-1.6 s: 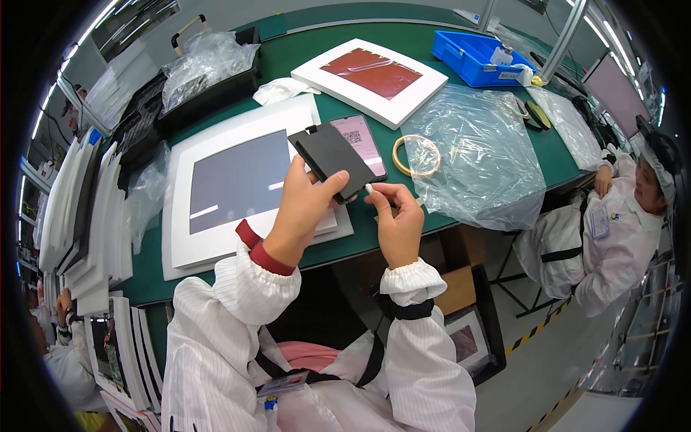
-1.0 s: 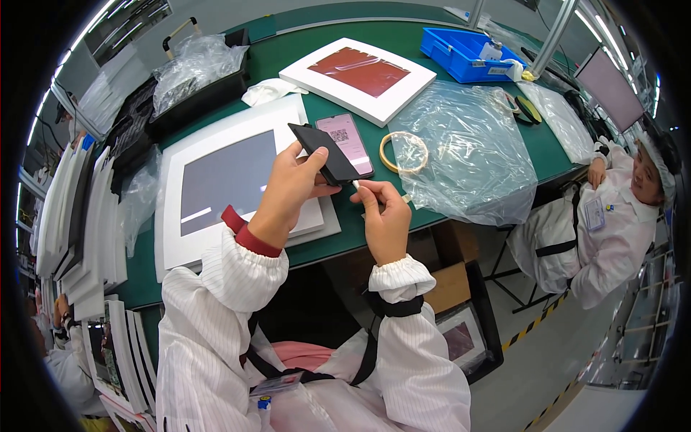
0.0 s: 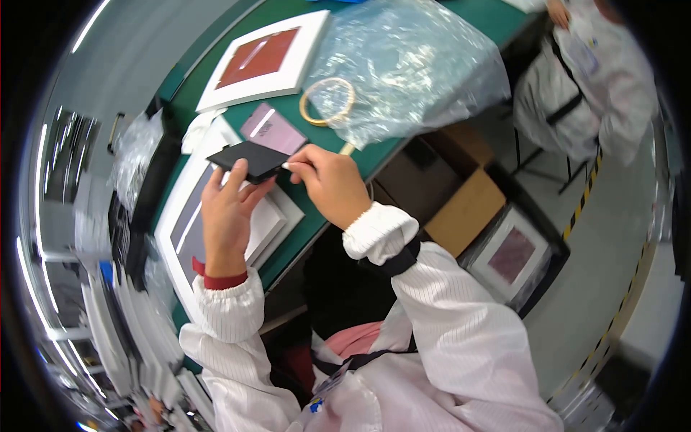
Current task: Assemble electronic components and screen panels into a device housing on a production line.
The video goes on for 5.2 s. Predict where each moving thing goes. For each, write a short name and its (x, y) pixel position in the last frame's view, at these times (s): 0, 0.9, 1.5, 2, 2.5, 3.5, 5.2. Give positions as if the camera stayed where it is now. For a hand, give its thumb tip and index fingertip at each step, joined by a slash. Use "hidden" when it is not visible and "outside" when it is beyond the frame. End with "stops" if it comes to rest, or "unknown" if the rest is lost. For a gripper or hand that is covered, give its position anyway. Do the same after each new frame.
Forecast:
black battery pack: (249, 160) (247, 162) (246, 161) (241, 160) (244, 164) (242, 169) (148, 273)
white USB cable: (287, 166) (370, 198) (367, 199) (364, 200) hidden hidden (339, 172)
left hand: (237, 161)/(245, 156) (233, 162)/(240, 158) (230, 160)/(241, 161) (224, 161)/(233, 161) (229, 163)/(236, 162) (263, 193)/(244, 174) (163, 284)/(143, 275)
right hand: (294, 164)/(295, 166) (287, 163)/(294, 169) (285, 162)/(290, 169) (279, 161)/(285, 168) unknown

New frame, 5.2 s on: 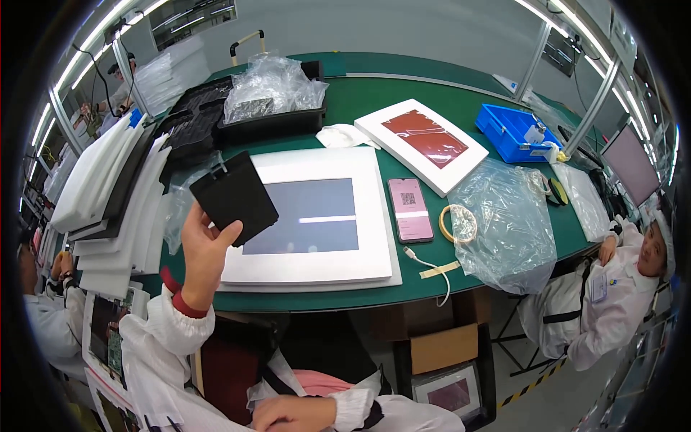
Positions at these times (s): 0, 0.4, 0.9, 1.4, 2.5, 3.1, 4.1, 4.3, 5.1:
black battery pack: (234, 198) (320, 136) (346, 146) stops
white-framed screen panel: (300, 218) (300, 218) (300, 218) (300, 218) (314, 208) (307, 212) (167, 169) (156, 188) (158, 179)
left hand: (239, 221)/(223, 191) (303, 143)/(310, 132) (335, 153)/(342, 149) (234, 252)/(228, 225) (231, 265)/(231, 260) (223, 276)/(224, 271) (195, 272)/(184, 257) (183, 272)/(174, 258) (185, 269)/(175, 255)
right hand: outside (303, 391)/(291, 385) (308, 380)/(297, 373) (348, 365)/(343, 357) (389, 266)/(406, 244) (405, 278)/(409, 253) (349, 306)/(360, 264) (419, 273)/(420, 253) (439, 218)/(436, 185)

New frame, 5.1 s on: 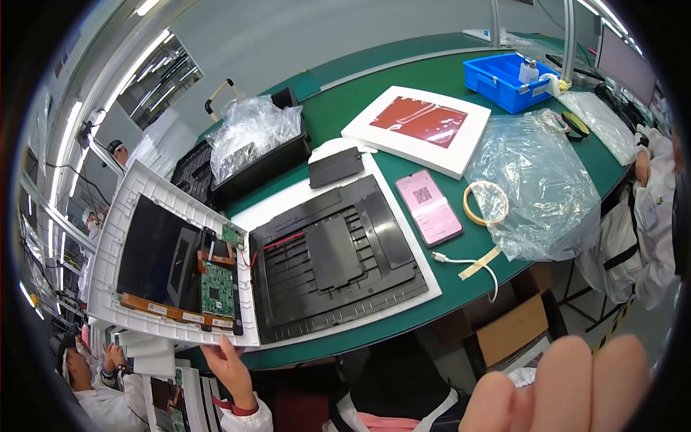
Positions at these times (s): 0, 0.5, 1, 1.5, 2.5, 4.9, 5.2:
white-framed screen panel: (173, 259) (173, 258) (172, 268) (174, 266) (174, 263) (188, 259) (188, 257)
left hand: (221, 338)/(209, 326) (225, 334)/(212, 322) (223, 342)/(208, 329) (222, 343)/(209, 331) (225, 343)/(212, 331) (244, 341)/(238, 336) (245, 340)/(240, 336)
right hand: (434, 236)/(409, 197) (352, 275)/(309, 236) (239, 250)/(250, 215) (234, 248)/(243, 217) unknown

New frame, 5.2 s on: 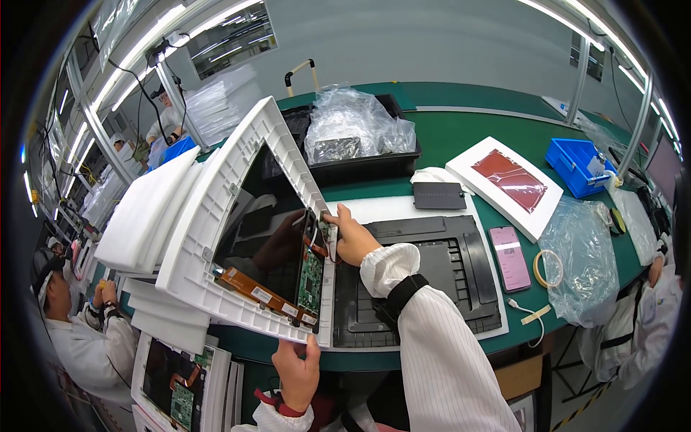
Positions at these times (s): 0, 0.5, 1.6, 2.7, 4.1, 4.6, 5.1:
white-framed screen panel: (262, 229) (260, 230) (254, 232) (268, 230) (262, 236) (247, 240) (247, 237)
right hand: (345, 241)/(340, 204) (339, 245)/(341, 204) (339, 244)/(337, 205) (530, 315)/(510, 313) (540, 233)/(540, 223) (346, 245)/(342, 211) (343, 243)/(338, 211)

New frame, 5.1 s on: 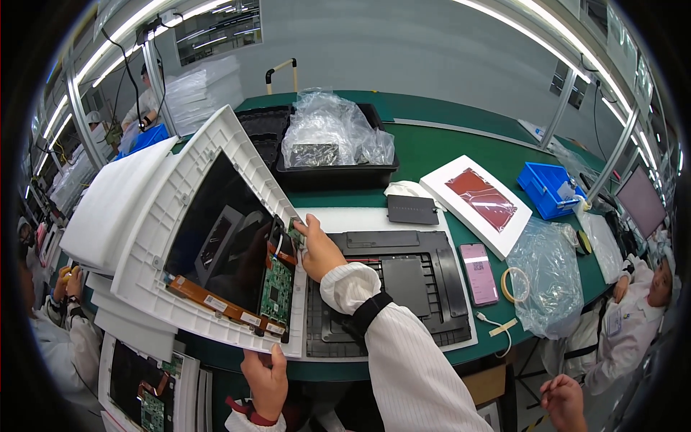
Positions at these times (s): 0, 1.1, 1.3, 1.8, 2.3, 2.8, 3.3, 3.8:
white-framed screen panel: (218, 240) (218, 237) (224, 237) (270, 226) (389, 282) (392, 285) stops
left hand: (275, 345)/(267, 339) (269, 344)/(257, 331) (269, 343)/(256, 329) (294, 341)/(282, 325) (336, 355)/(347, 330) (306, 328)/(294, 298) stops
right hand: (313, 251)/(310, 218) (328, 318)/(315, 277) (365, 380)/(350, 344) (437, 384)/(441, 348) (470, 364)/(488, 331) (461, 353)/(471, 325) (467, 354)/(476, 328) (469, 354)/(475, 329)

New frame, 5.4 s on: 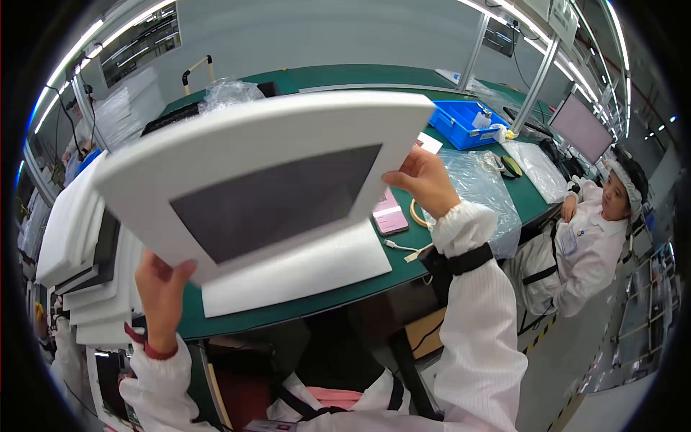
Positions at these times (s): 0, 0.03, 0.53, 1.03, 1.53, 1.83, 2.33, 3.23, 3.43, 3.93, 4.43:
white USB cable: (413, 251) (413, 251) (413, 251) (413, 251) (413, 251) (413, 251) (413, 251) (413, 251) (413, 251) (403, 246) (424, 235)
white-framed screen panel: (275, 194) (274, 199) (305, 296) hidden hidden hidden hidden hidden hidden hidden hidden
black battery pack: hidden hidden (296, 233) (296, 233) (286, 235) (279, 239) (289, 235) (339, 254) (353, 241) (387, 219) (394, 215)
left hand: (194, 266)/(184, 244) (189, 258)/(180, 238) (212, 257)/(215, 246) (284, 328)/(276, 305) (283, 325)/(277, 316) (282, 325)/(276, 316) (283, 323)/(278, 314) (300, 249)/(324, 248) (324, 236)/(330, 241) (351, 215)/(352, 217) (363, 216)/(357, 212)
right hand: (382, 181)/(376, 163) (382, 177)/(377, 159) (372, 228)/(362, 223) (322, 218)/(312, 210) (301, 211)/(291, 204) (294, 213)/(285, 207) (295, 206)/(290, 204) (345, 217)/(336, 187) (403, 221)/(399, 210) (385, 255)/(391, 244) (399, 240)/(398, 238)

